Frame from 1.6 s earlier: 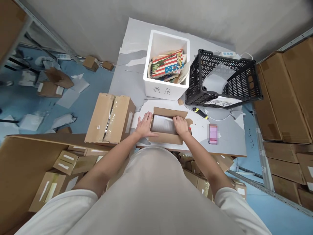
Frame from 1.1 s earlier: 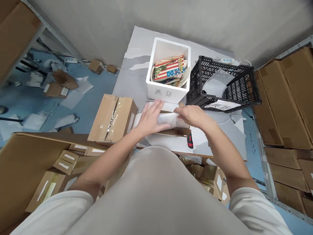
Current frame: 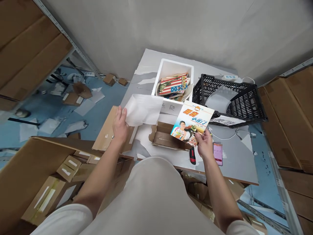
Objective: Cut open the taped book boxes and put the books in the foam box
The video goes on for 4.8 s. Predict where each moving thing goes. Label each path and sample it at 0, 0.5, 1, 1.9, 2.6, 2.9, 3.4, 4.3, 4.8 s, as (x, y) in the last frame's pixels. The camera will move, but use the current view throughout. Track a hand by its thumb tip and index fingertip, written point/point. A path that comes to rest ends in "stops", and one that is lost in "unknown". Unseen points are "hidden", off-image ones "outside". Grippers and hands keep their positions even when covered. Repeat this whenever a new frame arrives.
open small cardboard box: (165, 136) (165, 136) (165, 136) (165, 136) (165, 136) (165, 136) (165, 136) (165, 136) (173, 134)
white foam wrapping sheet: (143, 110) (142, 137) (142, 137) (142, 137) (142, 137) (142, 137) (142, 137) (142, 133) (146, 131)
colorful cookbook: (192, 123) (183, 125) (185, 139) (181, 133) (174, 134) (178, 131) (174, 127) (172, 83) (172, 83)
left hand: (129, 120)/(130, 110) (165, 139)/(165, 131) (169, 148)/(173, 150) (168, 147)/(170, 145) (171, 149)/(177, 149) (162, 143)/(165, 140) (162, 138)/(164, 136) (147, 144)/(147, 139) (154, 137)/(156, 135)
right hand: (195, 132)/(197, 127) (191, 135)/(191, 128) (209, 121)/(202, 118) (200, 115)/(196, 114) (197, 114)/(190, 121) (196, 110)/(192, 119) (190, 114)/(188, 113) (201, 116)/(207, 110) (183, 146)/(185, 141)

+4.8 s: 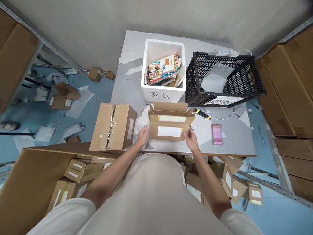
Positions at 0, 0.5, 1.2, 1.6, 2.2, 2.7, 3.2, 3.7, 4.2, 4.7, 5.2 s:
open small cardboard box: (170, 123) (169, 125) (183, 137) (199, 141) (259, 220) (231, 223) (239, 234) outside (241, 226) (241, 226) hidden
white foam wrapping sheet: (142, 124) (146, 128) (162, 131) (175, 142) (233, 159) (214, 158) (243, 209) (238, 203) (217, 190) (234, 170) hidden
left hand: (151, 129)/(153, 127) (157, 139)/(153, 127) (170, 139)/(165, 133) (171, 135)/(175, 136) (264, 197)/(252, 184) (226, 172)/(231, 155) (267, 220)/(263, 218) (239, 191)/(246, 188) (210, 181)/(208, 173) (206, 171)/(202, 161) (139, 152)/(136, 149)
right hand: (182, 133)/(183, 128) (175, 142)/(184, 132) (190, 147)/(193, 138) (215, 156)/(212, 153) outside outside outside outside (225, 197)/(223, 192) (228, 197)/(235, 197) (183, 136)/(182, 131)

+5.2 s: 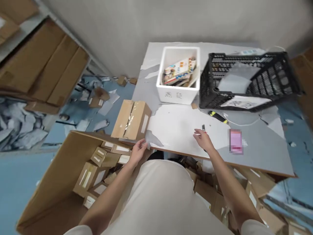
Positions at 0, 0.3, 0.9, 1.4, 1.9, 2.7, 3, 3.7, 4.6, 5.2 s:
taped cardboard box with white labels: (132, 121) (125, 119) (146, 120) (179, 124) (179, 126) (174, 126) (174, 125) (174, 124) (174, 123) (172, 128)
left hand: (149, 143)/(147, 141) (122, 135)/(124, 137) (136, 125)/(137, 123) (165, 119)/(164, 114) (163, 137)/(162, 130) (159, 121)/(156, 127) (154, 128)/(155, 128) (155, 127)/(156, 128) (155, 132)/(156, 128) (155, 122)/(153, 128)
right hand: (194, 135)/(194, 131) (144, 106)/(146, 101) (171, 121)/(174, 118) (194, 139)/(199, 139) (191, 144)/(194, 135) (191, 125)/(190, 130) (197, 134)/(195, 131) (192, 134)/(191, 135) (189, 139)/(191, 130) (192, 128)/(191, 135)

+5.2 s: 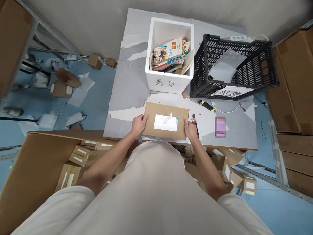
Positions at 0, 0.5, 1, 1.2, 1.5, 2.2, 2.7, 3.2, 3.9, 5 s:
taped cardboard box with white labels: (166, 121) (165, 121) (166, 117) (168, 118) (169, 111) (169, 112) (168, 110) (168, 109) (169, 110) (169, 111)
red and black utility knife: (195, 124) (195, 124) (195, 124) (195, 124) (195, 124) (204, 100) (139, 95) (136, 91) (203, 113) (226, 128)
left hand: (147, 116)/(144, 123) (141, 120)/(144, 122) (147, 126)/(147, 127) (148, 113)/(146, 119) (153, 110)/(150, 111) (160, 125)/(161, 116) (160, 124)/(161, 115) (160, 124)/(160, 115) (160, 123)/(160, 115) (164, 124)/(161, 102)
right hand: (185, 120)/(183, 126) (188, 125)/(184, 124) (184, 130)/(182, 129) (187, 117)/(187, 123) (188, 110)/(186, 118) (199, 118)/(200, 108) (170, 113)/(158, 108) (170, 113)/(159, 108) (218, 120)/(202, 115) (205, 135)/(200, 127)

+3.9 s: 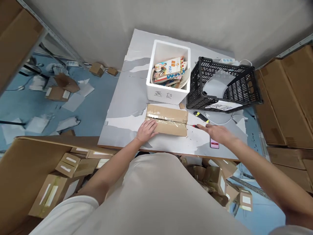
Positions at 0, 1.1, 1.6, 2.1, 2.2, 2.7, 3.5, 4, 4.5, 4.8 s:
red and black utility knife: (198, 127) (210, 142) (202, 137) (185, 112) (186, 116) (187, 143) (198, 132) (197, 130) (196, 141) (204, 142)
left hand: (158, 132)/(158, 124) (162, 133)/(160, 112) (157, 107)/(155, 104) (150, 136)/(145, 142) (151, 134)/(147, 136) (153, 107)/(151, 104) (160, 134)/(155, 114) (160, 135)/(154, 114) (161, 135)/(154, 115) (158, 135)/(152, 113)
right hand: (212, 131)/(198, 125) (200, 145)/(195, 137) (195, 139)/(192, 137) (182, 115)/(178, 111) (184, 118)/(181, 114) (185, 140)/(183, 140) (191, 135)/(192, 128) (192, 136)/(193, 129) (194, 148)/(190, 139) (199, 145)/(199, 138)

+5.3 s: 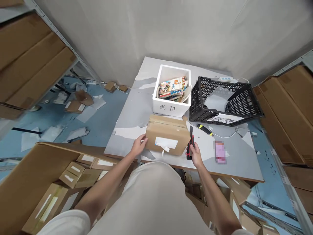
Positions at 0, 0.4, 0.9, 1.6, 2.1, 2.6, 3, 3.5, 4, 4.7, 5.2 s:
taped cardboard box with white labels: (167, 135) (167, 141) (167, 142) (171, 128) (168, 127) (168, 127) (170, 128) (171, 128) (171, 128) (172, 128) (168, 129)
red and black utility knife: (190, 144) (190, 144) (188, 154) (192, 129) (166, 124) (170, 124) (197, 131) (203, 143) (198, 142) (199, 155) (191, 138)
left hand: (148, 139)/(148, 135) (148, 138)/(150, 135) (149, 154)/(150, 150) (153, 126)/(150, 126) (161, 141)/(163, 134) (161, 141)/(163, 134) (162, 141)/(164, 134) (166, 142)/(164, 123) (166, 141)/(163, 120) (166, 141)/(163, 120) (153, 120)/(152, 117)
right hand: (190, 144)/(189, 144) (189, 145)/(189, 144) (188, 155)/(187, 155) (193, 128)/(191, 128) (169, 128)/(166, 123) (176, 126)/(170, 123) (204, 133)/(196, 131) (205, 144)/(206, 137) (199, 143)/(200, 137) (203, 159)/(201, 151) (191, 137)/(191, 137)

